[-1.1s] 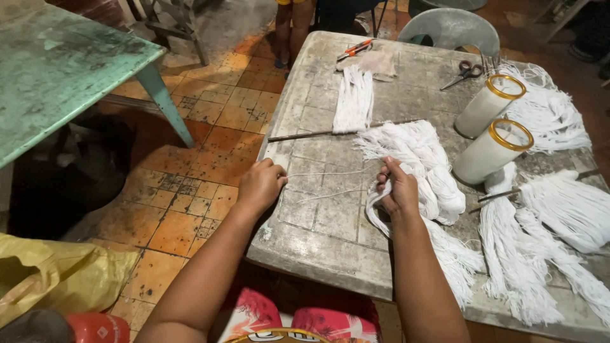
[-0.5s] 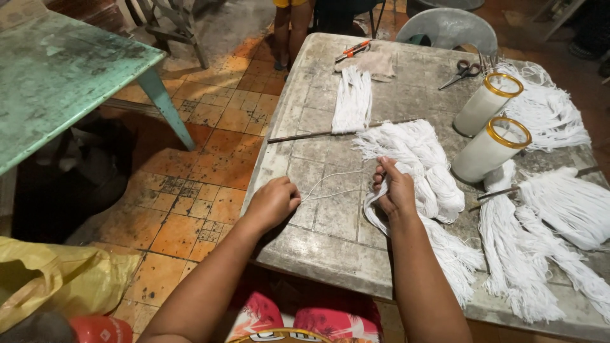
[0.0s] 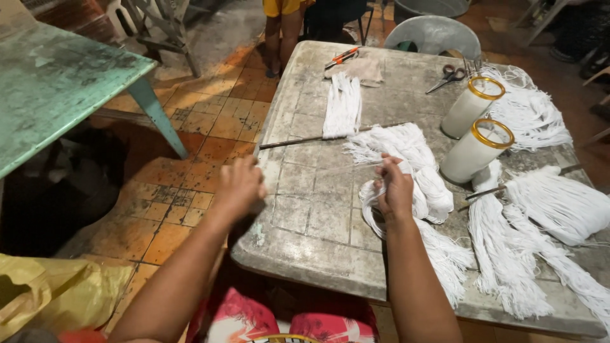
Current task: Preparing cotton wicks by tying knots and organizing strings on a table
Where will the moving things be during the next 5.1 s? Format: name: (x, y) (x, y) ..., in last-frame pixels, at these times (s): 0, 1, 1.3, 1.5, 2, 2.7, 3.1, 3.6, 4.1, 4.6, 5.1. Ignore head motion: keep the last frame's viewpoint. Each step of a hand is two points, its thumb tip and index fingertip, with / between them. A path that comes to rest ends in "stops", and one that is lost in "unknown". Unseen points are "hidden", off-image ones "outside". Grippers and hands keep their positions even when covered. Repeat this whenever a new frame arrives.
long bundle of white cotton strings: (424, 234) (405, 227) (406, 226) (405, 225) (408, 229) (409, 227) (414, 229) (414, 226) (413, 227) (431, 234) (424, 235)
single white cotton string: (324, 170) (347, 171) (345, 187) (347, 184) (352, 175) (357, 172) (364, 171) (364, 178) hidden hidden hidden
left hand: (262, 193)/(257, 185) (353, 175)/(352, 173) (359, 186)/(360, 177) (358, 192)/(358, 184) (351, 176)/(349, 172) (356, 175)/(356, 170) (360, 176)/(360, 170) (361, 182)/(360, 176) (368, 196)/(367, 192) (370, 198)/(368, 193) (365, 190)/(364, 190)
right hand: (384, 160)/(384, 157) (347, 170)/(350, 171) (349, 177)/(348, 181) (341, 185)/(339, 175) (354, 174)/(354, 175) (359, 172)/(360, 173) (381, 168)/(370, 161) (370, 175)/(389, 141) (475, 156)/(493, 146) (394, 162)/(395, 156) (383, 165)/(381, 160)

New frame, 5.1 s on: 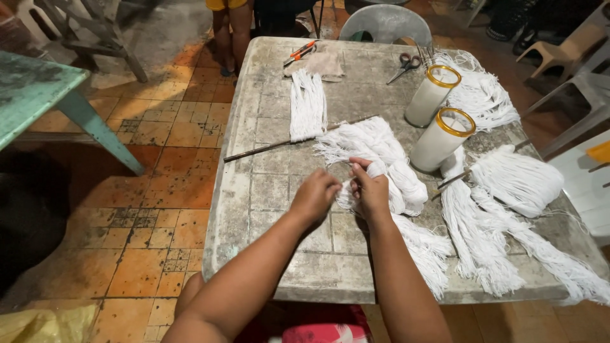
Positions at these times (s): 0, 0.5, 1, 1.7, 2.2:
single white cotton string: hidden hidden (206, 191) (310, 183) (311, 184)
left hand: (340, 192)/(339, 191) (340, 189)/(336, 186) (151, 130)/(147, 131) (298, 188)/(299, 184) (273, 197)/(279, 199)
right hand: (354, 164)/(352, 160) (357, 168)/(355, 164) (357, 166)/(358, 158) (328, 180)/(329, 182) (356, 165)/(356, 164)

